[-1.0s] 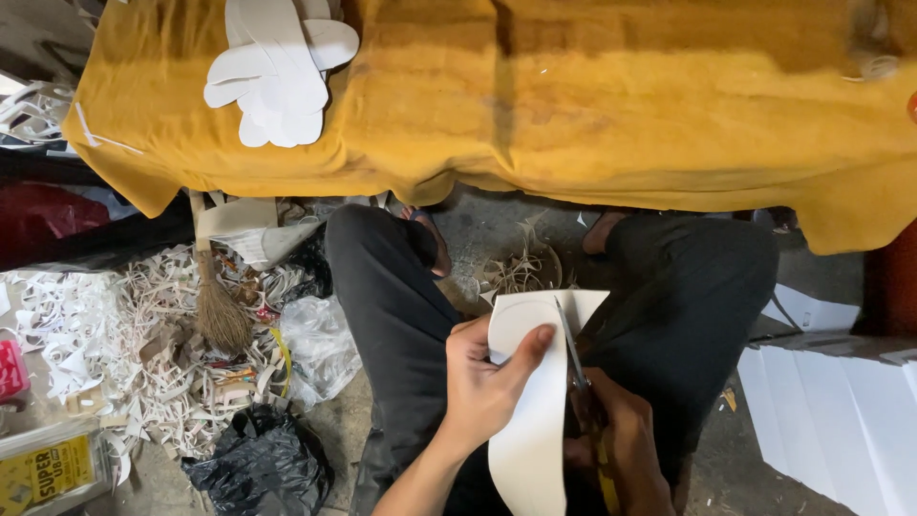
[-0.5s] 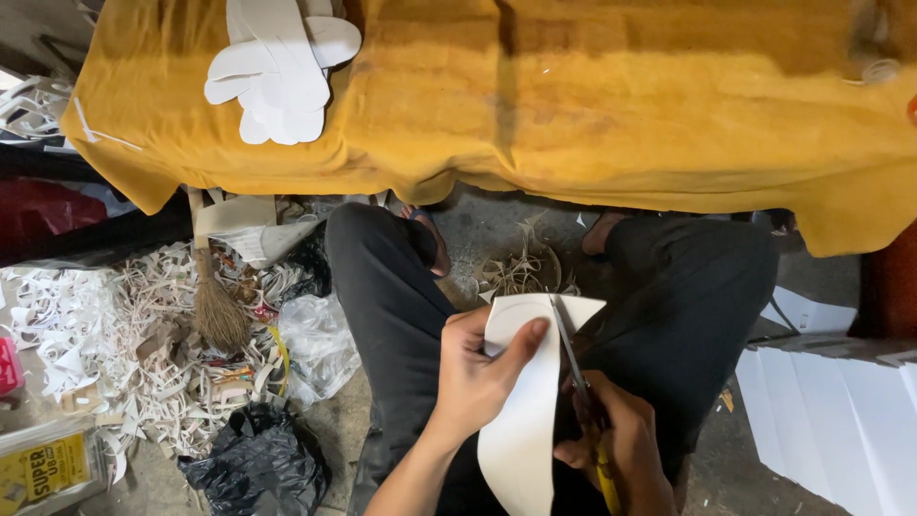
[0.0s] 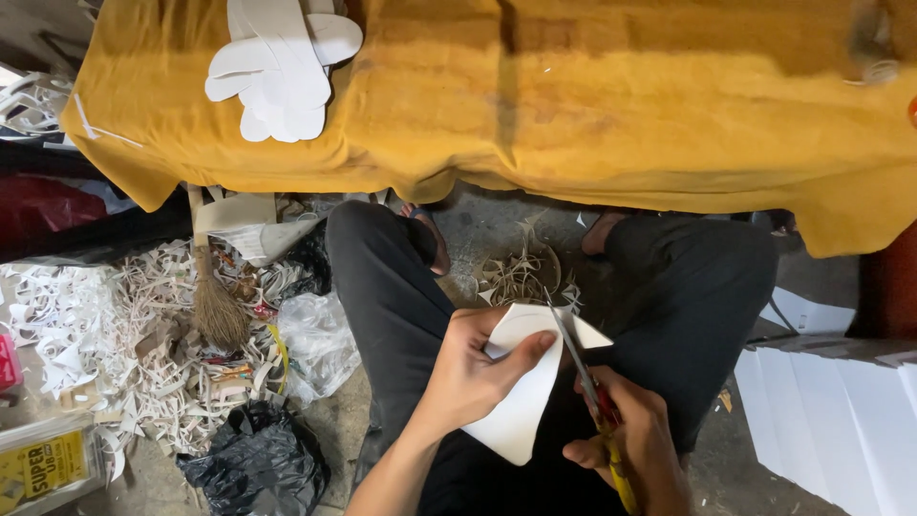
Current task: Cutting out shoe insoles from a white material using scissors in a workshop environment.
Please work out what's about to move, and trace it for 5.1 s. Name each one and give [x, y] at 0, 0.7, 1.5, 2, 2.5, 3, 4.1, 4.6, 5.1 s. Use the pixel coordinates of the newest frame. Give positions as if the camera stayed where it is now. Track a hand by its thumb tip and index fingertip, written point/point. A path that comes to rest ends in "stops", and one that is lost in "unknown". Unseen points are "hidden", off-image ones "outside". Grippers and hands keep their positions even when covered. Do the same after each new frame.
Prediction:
white insole cutout: [521, 387] [498, 395] [469, 393] [452, 357] [456, 351] [456, 348] [466, 323] [457, 316] [457, 321]
left hand: [553, 331]/[522, 362] [557, 344]/[515, 366] [492, 351]/[547, 370] [557, 315]/[558, 377] [561, 323]/[544, 377] [569, 334]/[556, 389] [565, 344]/[547, 391] [551, 324]/[531, 381] [547, 322]/[534, 383]
right hand: [562, 449]/[580, 398] [576, 457]/[591, 395] [574, 434]/[571, 387] [566, 447]/[554, 389] [567, 442]/[573, 401] [569, 444]/[564, 391] [577, 443]/[571, 391] [576, 448]/[562, 385] [570, 443]/[555, 393]

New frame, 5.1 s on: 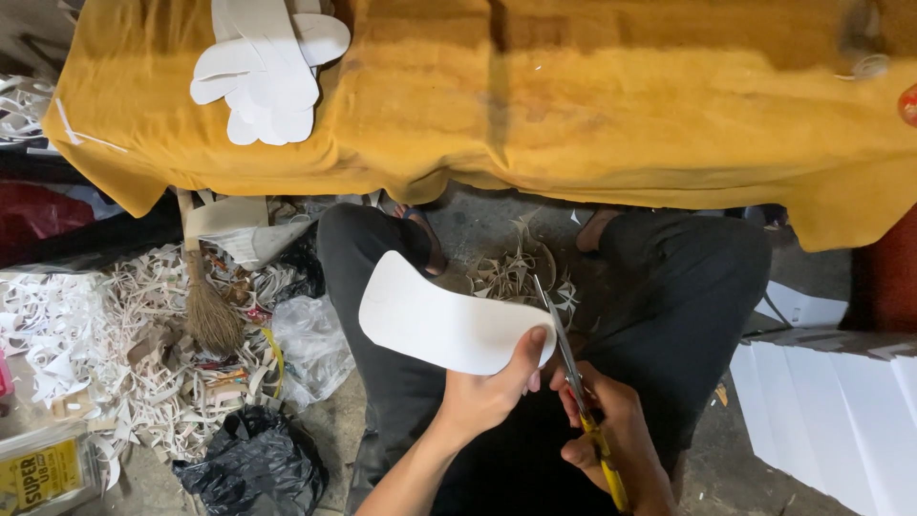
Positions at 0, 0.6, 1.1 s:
white insole cutout: [451, 327] [455, 323] [449, 305]
yellow-handled scissors: [580, 396] [583, 394] [602, 370]
left hand: [543, 327]/[531, 388] [544, 334]/[527, 390] [534, 326]/[520, 365]
right hand: [568, 448]/[553, 396] [567, 449]/[559, 391] [582, 415]/[575, 373]

